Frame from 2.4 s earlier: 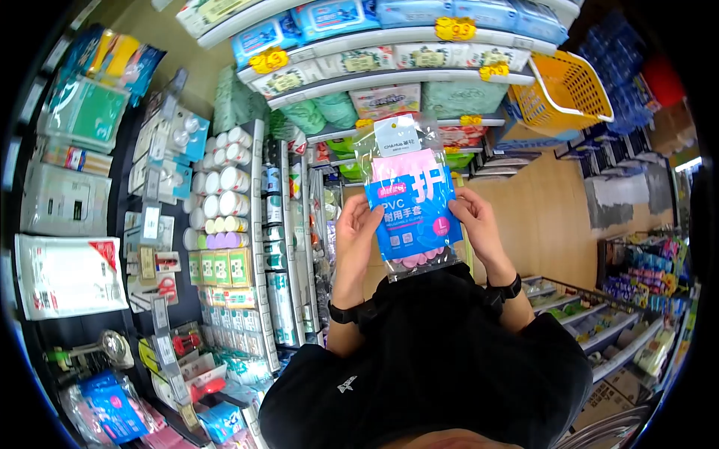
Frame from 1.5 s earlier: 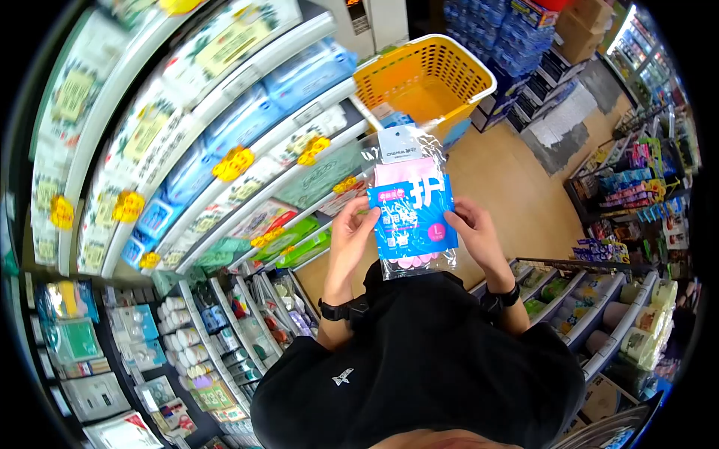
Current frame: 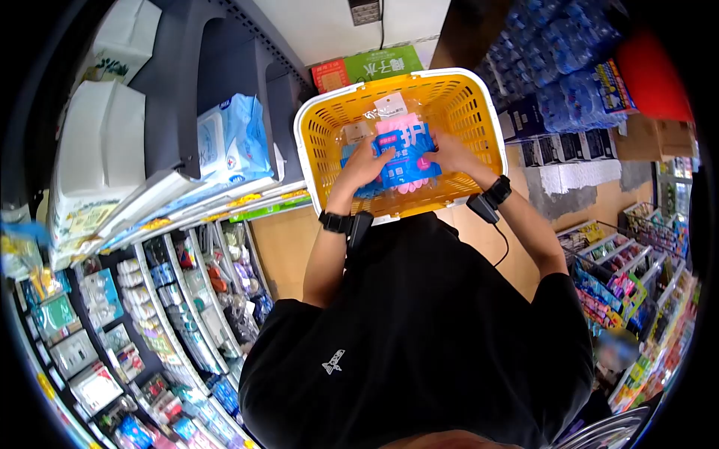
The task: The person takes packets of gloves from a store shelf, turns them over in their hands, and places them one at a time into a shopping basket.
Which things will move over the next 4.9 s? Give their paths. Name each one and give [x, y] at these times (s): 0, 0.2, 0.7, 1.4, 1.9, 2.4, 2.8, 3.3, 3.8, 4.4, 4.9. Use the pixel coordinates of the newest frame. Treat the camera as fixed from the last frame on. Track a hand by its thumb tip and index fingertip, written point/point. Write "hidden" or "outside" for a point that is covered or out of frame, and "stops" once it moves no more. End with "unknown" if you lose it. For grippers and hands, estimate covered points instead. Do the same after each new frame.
left hand: [392, 151]/[376, 140] [395, 151]/[386, 146] [400, 152]/[390, 151] [399, 138]/[392, 130] [384, 238]/[375, 212] [317, 362]/[304, 345] [267, 426]/[258, 415] [258, 441]/[253, 434] [222, 437]/[219, 431] [206, 433]/[204, 429] [177, 444]/[174, 444]
right hand: [424, 158]/[427, 141] [416, 160]/[412, 140] [414, 165]/[408, 142] [424, 167]/[405, 158] [484, 236]/[461, 194] [404, 341]/[355, 307] [281, 422]/[253, 395] [244, 437]/[230, 417] [197, 419]/[189, 411] [167, 418]/[160, 415] [150, 427]/[140, 424]

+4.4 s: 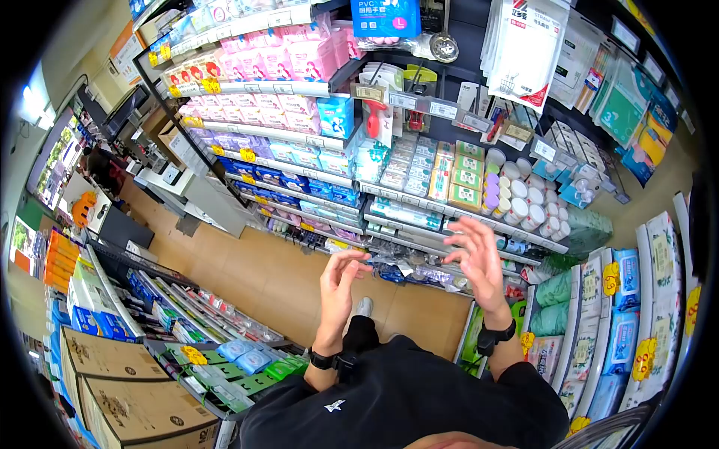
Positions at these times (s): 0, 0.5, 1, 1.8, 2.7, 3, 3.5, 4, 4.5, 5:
packet of pink PVC gloves: [385, 11] [385, 11] [385, 11] [391, 3] [384, 3] [380, 2] [370, 7] [362, 46] [392, 154] [420, 192]
left hand: [355, 262]/[361, 254] [343, 119]/[341, 102] [363, 48]/[345, 36] [366, 35]/[358, 27] [356, 36]/[348, 22] [347, 37]/[339, 22] [333, 45]/[324, 25] [339, 91]/[334, 61] [367, 183]/[374, 164] [385, 204]/[392, 195]
right hand: [464, 264]/[464, 219] [425, 103]/[437, 77] [404, 51]/[424, 40] [409, 42]/[413, 39] [406, 38]/[412, 31] [400, 40]/[407, 31] [395, 52]/[402, 41] [398, 110]/[411, 85] [419, 200]/[425, 189] [450, 230]/[448, 224]

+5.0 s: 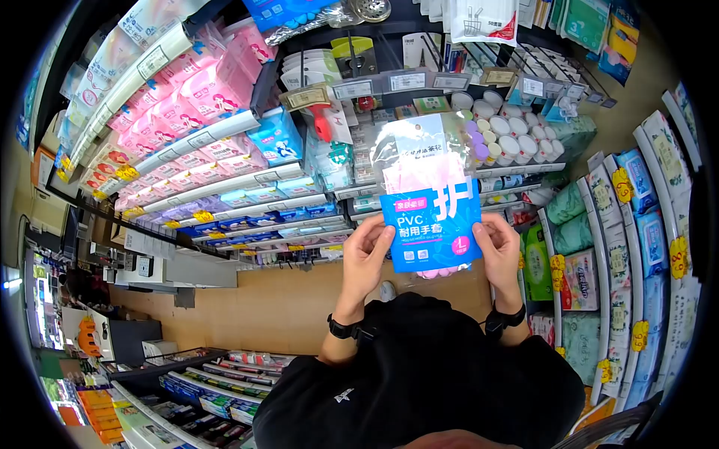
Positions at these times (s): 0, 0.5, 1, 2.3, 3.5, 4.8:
packet of pink PVC gloves: [428, 200] [516, 253] [548, 293] [546, 319] [558, 313] [557, 313]
left hand: [393, 231]/[395, 215] [466, 275]/[463, 261] [499, 311]/[497, 297] [531, 328]/[522, 297] [524, 319]/[522, 307] [519, 319]/[518, 308]
right hand: [477, 227]/[471, 220] [541, 274]/[538, 265] [562, 305]/[563, 294] [537, 338]/[541, 304] [568, 312]/[562, 306] [565, 317]/[563, 308]

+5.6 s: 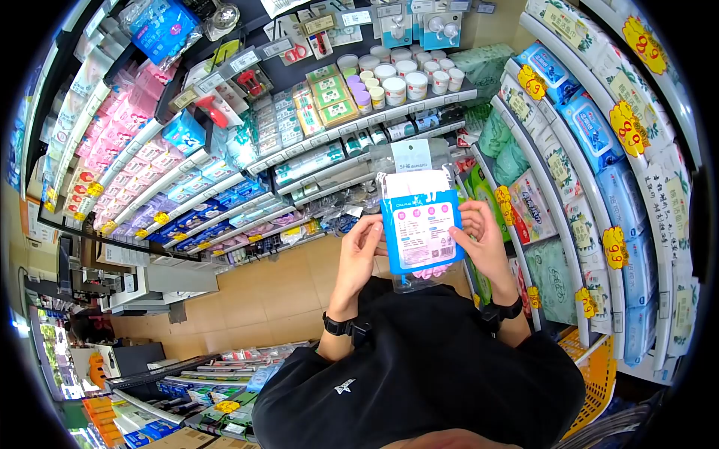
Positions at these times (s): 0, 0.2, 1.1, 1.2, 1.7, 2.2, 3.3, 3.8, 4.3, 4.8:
packet of pink PVC gloves: [418, 213] [417, 216] [422, 224] [428, 216] [440, 214] [466, 245] [553, 389] [566, 398] [576, 398] [586, 403]
left hand: [383, 228]/[386, 218] [386, 232]/[388, 219] [410, 238]/[400, 214] [405, 233]/[397, 211] [409, 203]/[412, 183] [444, 225]/[454, 214] [559, 381]/[568, 373] [571, 397]/[581, 387] [579, 395]/[584, 384] [590, 404]/[589, 394]
right hand: [452, 230]/[460, 209] [444, 236]/[453, 214] [438, 248]/[436, 221] [450, 239]/[449, 217] [471, 238]/[469, 231] [482, 282]/[484, 274] [543, 418]/[552, 413] [555, 425]/[564, 422] [571, 425]/[578, 421] [584, 423]/[588, 418]

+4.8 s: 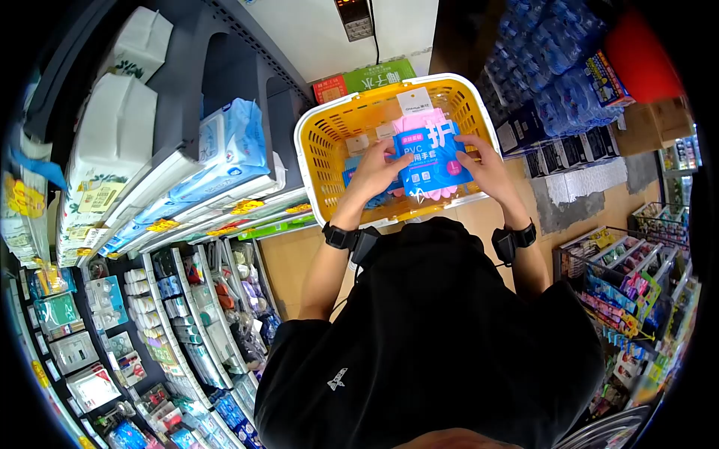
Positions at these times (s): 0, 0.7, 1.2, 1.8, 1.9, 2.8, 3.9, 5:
left hand: [412, 158]/[401, 153] [430, 154]/[420, 152] [429, 162]/[417, 155] [438, 169]/[424, 162] [438, 166]/[423, 161] [370, 182]/[366, 164] [264, 420]/[255, 410] unknown
right hand: [458, 156]/[457, 140] [443, 151]/[453, 145] [440, 178]/[447, 174] [448, 194]/[447, 192] [450, 197]/[443, 192] [435, 185]/[418, 173] [271, 401]/[251, 390] [200, 429]/[193, 425]

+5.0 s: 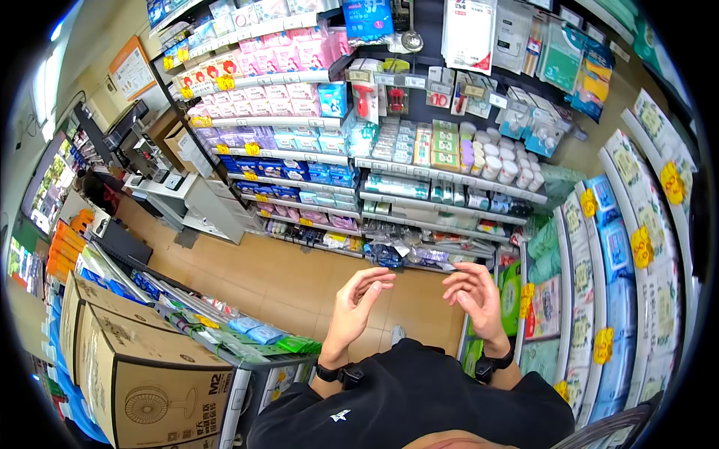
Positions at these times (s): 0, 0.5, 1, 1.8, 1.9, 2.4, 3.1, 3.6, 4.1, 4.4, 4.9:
right hand: [459, 294]/[458, 266] [450, 220]/[445, 199] [412, 136]/[412, 122] [388, 48]/[397, 39] [387, 47]/[399, 38] [386, 44]/[398, 33] [381, 29]/[384, 24] [376, 28]/[380, 21] [374, 31]/[378, 23] [376, 31]/[380, 23] [384, 55]/[388, 44]

